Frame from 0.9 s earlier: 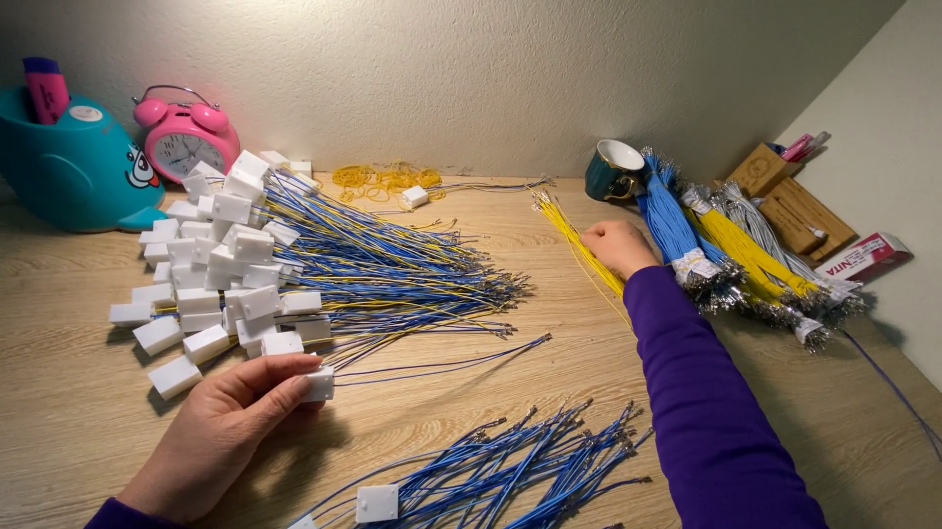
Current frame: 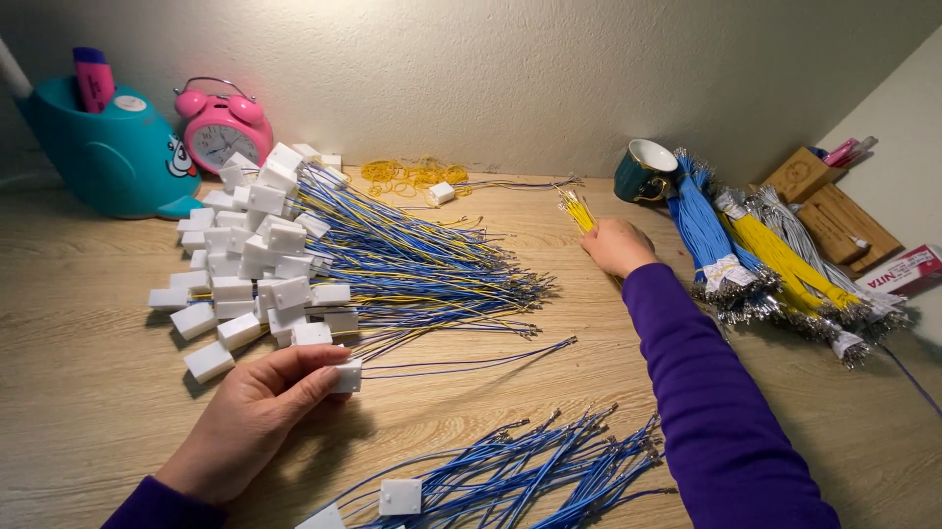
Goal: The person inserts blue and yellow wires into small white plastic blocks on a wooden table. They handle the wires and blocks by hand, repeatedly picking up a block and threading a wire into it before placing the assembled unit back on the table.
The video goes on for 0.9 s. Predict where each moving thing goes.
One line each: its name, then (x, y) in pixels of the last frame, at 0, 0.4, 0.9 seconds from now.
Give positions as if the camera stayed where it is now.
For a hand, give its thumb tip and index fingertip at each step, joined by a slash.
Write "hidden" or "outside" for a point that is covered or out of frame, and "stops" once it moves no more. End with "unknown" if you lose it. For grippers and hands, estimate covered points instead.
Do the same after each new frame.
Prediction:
right hand: (579, 238)/(591, 251) (584, 242)/(596, 255) (518, 250)/(508, 251)

